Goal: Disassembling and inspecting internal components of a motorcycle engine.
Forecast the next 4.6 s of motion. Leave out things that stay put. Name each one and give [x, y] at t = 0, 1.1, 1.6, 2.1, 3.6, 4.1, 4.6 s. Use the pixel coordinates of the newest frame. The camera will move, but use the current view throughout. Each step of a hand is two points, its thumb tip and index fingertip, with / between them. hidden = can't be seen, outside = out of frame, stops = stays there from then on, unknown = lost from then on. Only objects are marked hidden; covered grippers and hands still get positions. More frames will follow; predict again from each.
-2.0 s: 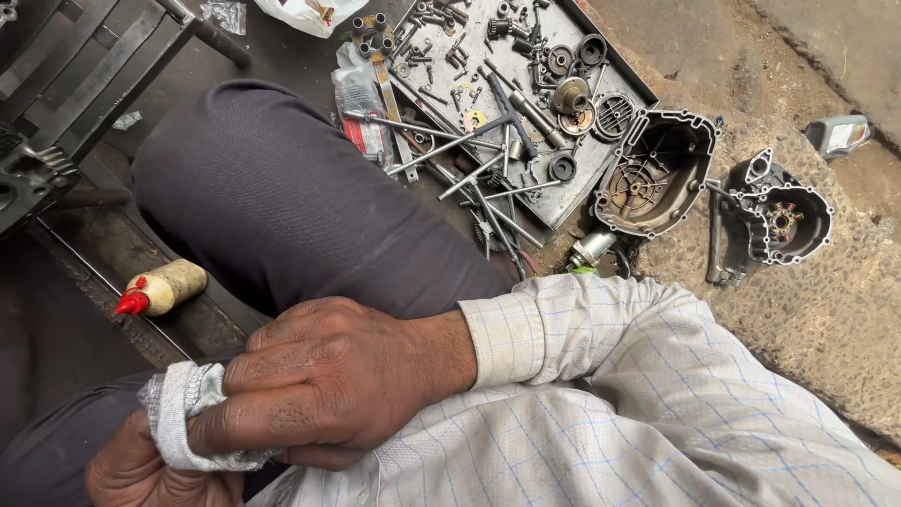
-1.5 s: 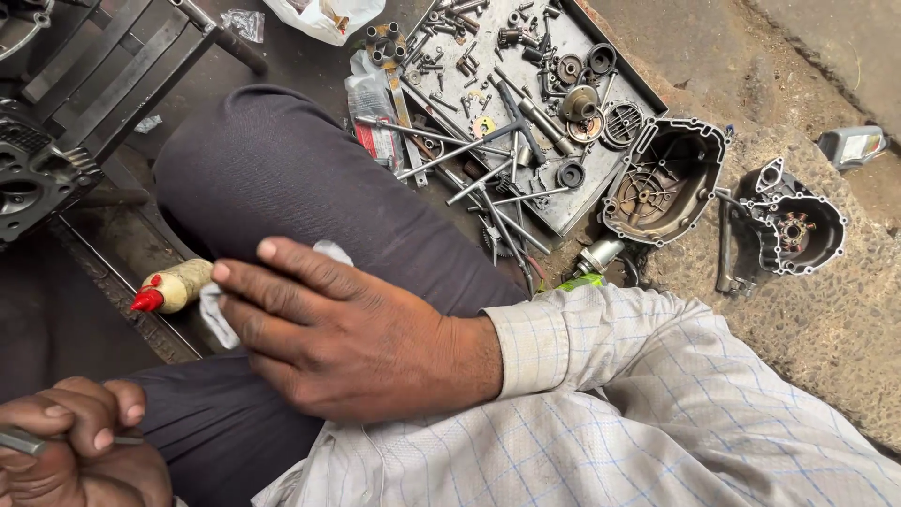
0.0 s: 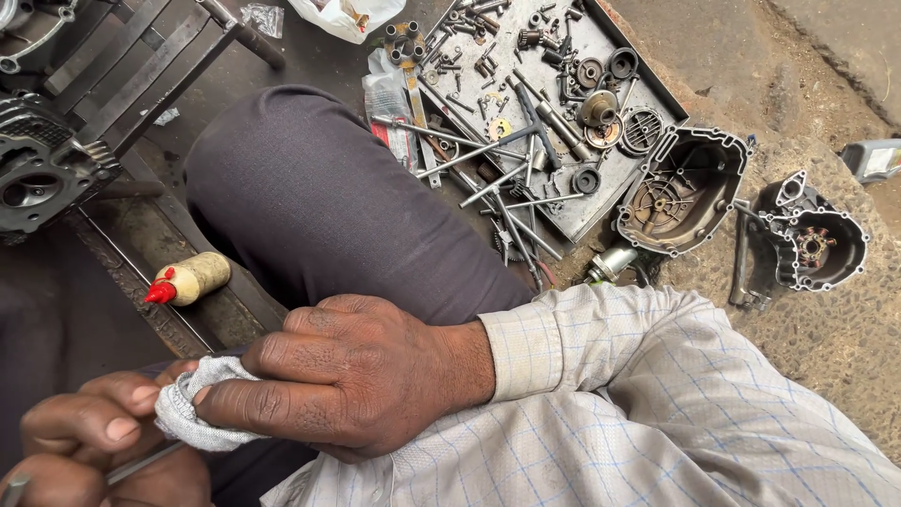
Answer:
white cloth rag: [194, 406] [255, 437] [342, 476] [330, 482] hidden hidden [415, 341]
short steel shaft: [138, 463] outside hidden hidden outside outside [108, 390]
left hand: [63, 474]/[117, 429] [115, 488]/[127, 449] [107, 375]/[122, 299] [247, 391]/[198, 302] outside [29, 420]/[38, 410] [131, 395]/[138, 384]
right hand: [263, 419]/[197, 398] [270, 461]/[298, 433] [437, 497]/outside [380, 485]/[361, 458] unknown

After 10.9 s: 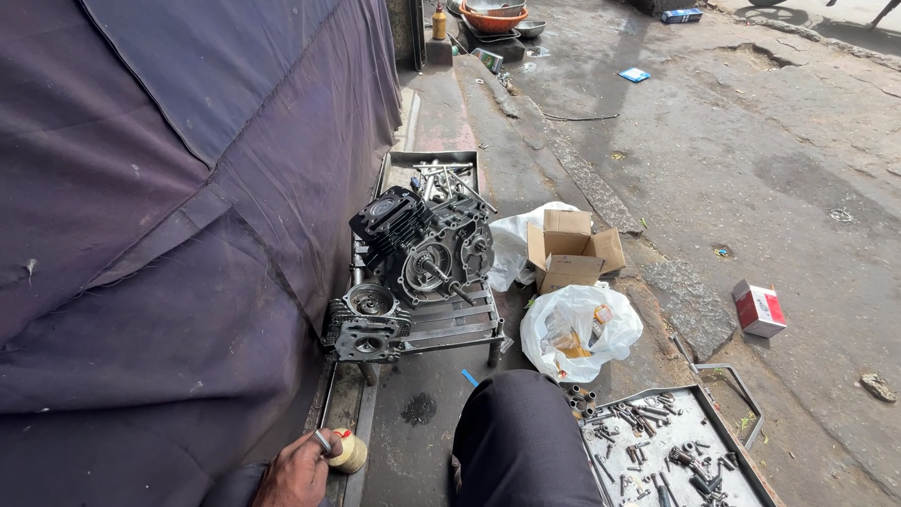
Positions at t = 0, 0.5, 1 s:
left hand: [319, 454]/[334, 450] [317, 453]/[332, 446] [350, 455]/[362, 453]

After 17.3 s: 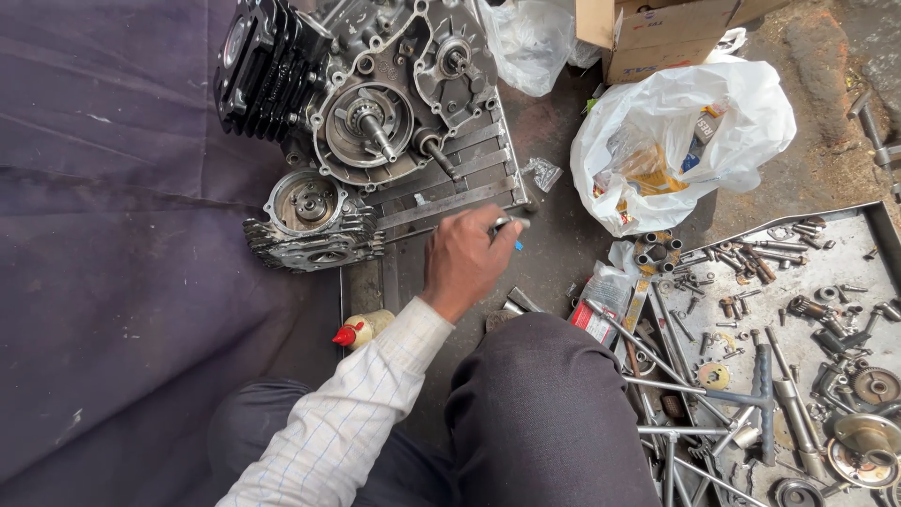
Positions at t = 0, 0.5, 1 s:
short steel shaft: [508, 224] [447, 333] [440, 403]
left hand: [518, 226]/[503, 236] [445, 343]/[441, 345] [431, 412]/[437, 424]

